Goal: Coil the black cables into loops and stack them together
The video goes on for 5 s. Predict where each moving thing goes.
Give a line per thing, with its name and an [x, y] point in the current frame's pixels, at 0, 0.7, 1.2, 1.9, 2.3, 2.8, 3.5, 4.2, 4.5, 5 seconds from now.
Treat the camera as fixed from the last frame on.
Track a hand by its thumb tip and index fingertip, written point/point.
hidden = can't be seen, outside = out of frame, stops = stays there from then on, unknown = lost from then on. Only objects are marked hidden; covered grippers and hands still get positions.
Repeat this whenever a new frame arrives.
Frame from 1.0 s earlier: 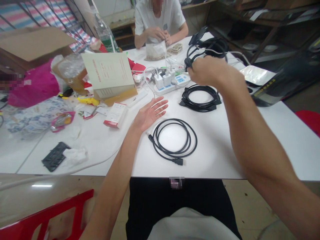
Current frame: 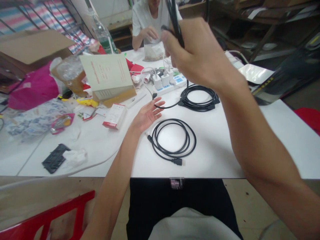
black coiled cable: [178, 40] [164, 96] [160, 91] [163, 102] [166, 102] [165, 102] [165, 104] [165, 104] [166, 103] [165, 80]
left hand: [155, 102]/[160, 99] [159, 105]/[160, 103] [153, 99]/[157, 100] [151, 99]/[154, 98] [152, 98]/[154, 96] [151, 99]/[151, 93] [160, 105]/[152, 89] [158, 106]/[155, 100] stops
right hand: [163, 33]/[164, 55] [154, 105]/[163, 108] [150, 93]/[155, 95] [149, 102]/[164, 102] [154, 104]/[170, 101] [157, 101]/[170, 101] [154, 103]/[170, 103] [150, 100]/[165, 102] [154, 91]/[170, 99] [156, 61]/[175, 77]

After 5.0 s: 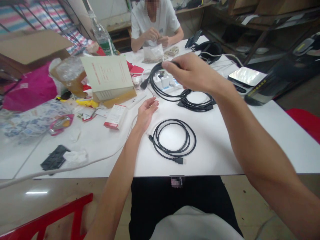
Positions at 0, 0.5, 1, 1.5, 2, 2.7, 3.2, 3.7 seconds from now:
black coiled cable: [173, 139] [173, 139] [170, 132] [166, 129] [168, 128] [168, 128] [171, 128] [175, 138]
black coiled cable: [167, 81] [192, 91] [171, 129] [166, 125] [168, 125] [169, 124] [172, 125] [175, 134]
left hand: [158, 103]/[156, 99] [173, 128]/[175, 118] [164, 117]/[166, 112] [165, 112]/[165, 109] [166, 112]/[165, 108] [168, 116]/[166, 109] [168, 117]/[168, 109] [173, 118]/[173, 115]
right hand: [159, 64]/[176, 79] [206, 103]/[209, 113] [167, 150]/[176, 148] [163, 145]/[174, 136] [165, 143]/[173, 136] [165, 146]/[171, 137] [175, 115]/[177, 111] [184, 107]/[188, 101]

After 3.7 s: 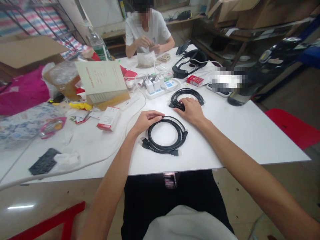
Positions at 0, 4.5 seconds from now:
black coiled cable: [187, 99] [151, 93]
left hand: [163, 118]/[164, 115] [142, 102]/[148, 103]
right hand: [175, 108]/[179, 103] [140, 77]/[153, 87]

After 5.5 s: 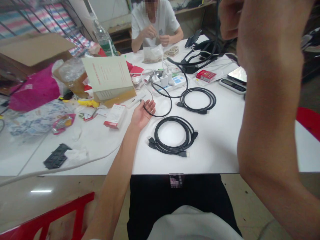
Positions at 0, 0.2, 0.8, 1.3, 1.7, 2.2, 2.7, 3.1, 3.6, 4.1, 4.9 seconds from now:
black coiled cable: [173, 138] [173, 138] [173, 138] [173, 138] [173, 138] [173, 138] [173, 138] [173, 138] [173, 138] [173, 138] [166, 128]
black coiled cable: [174, 134] [174, 134] [174, 134] [174, 134] [174, 134] [174, 134] [174, 134] [174, 134] [174, 134] [174, 134] [166, 124]
black coiled cable: [173, 83] [167, 77] [162, 104] [155, 99] [153, 99] [155, 101] [165, 107] [165, 111] [176, 95] [194, 84] [162, 118]
left hand: [144, 100]/[149, 101] [144, 99]/[150, 100] [148, 98]/[156, 97] [132, 95]/[144, 103] [128, 95]/[141, 106] [130, 96]/[141, 106] [161, 106]/[162, 101] [159, 103]/[164, 103] [150, 94]/[164, 104] [173, 123]/[174, 115] [153, 100]/[155, 104]

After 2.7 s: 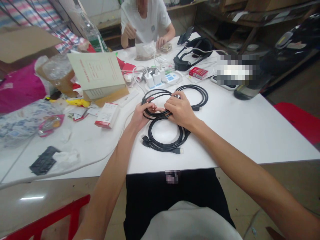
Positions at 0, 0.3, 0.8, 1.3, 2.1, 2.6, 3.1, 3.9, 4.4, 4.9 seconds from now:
black coiled cable: [168, 135] [168, 135] [168, 135] [168, 135] [160, 125] [161, 125] [161, 125] [164, 126] [169, 132] [172, 138]
black coiled cable: [169, 132] [169, 132] [169, 132] [169, 132] [160, 122] [161, 122] [161, 122] [164, 123] [169, 129] [172, 135]
black coiled cable: [158, 105] [158, 109] [167, 92] [185, 80] [156, 115] [156, 116] [159, 118] [163, 120] [169, 126] [171, 131]
left hand: [154, 104]/[155, 99] [151, 101]/[156, 100] [141, 91]/[157, 101] [167, 121]/[167, 112] [146, 98]/[148, 102] [146, 98]/[148, 99] [138, 93]/[146, 100] [157, 106]/[157, 105] [162, 112]/[161, 110] [162, 110]/[163, 112]
right hand: [162, 109]/[167, 112] [161, 121]/[168, 122] [168, 95]/[178, 110] [195, 75]/[194, 99] [152, 140]/[161, 129] [152, 137]/[163, 131] [153, 127]/[170, 131] [173, 100]/[179, 97] [174, 104]/[181, 103] [177, 103]/[181, 103]

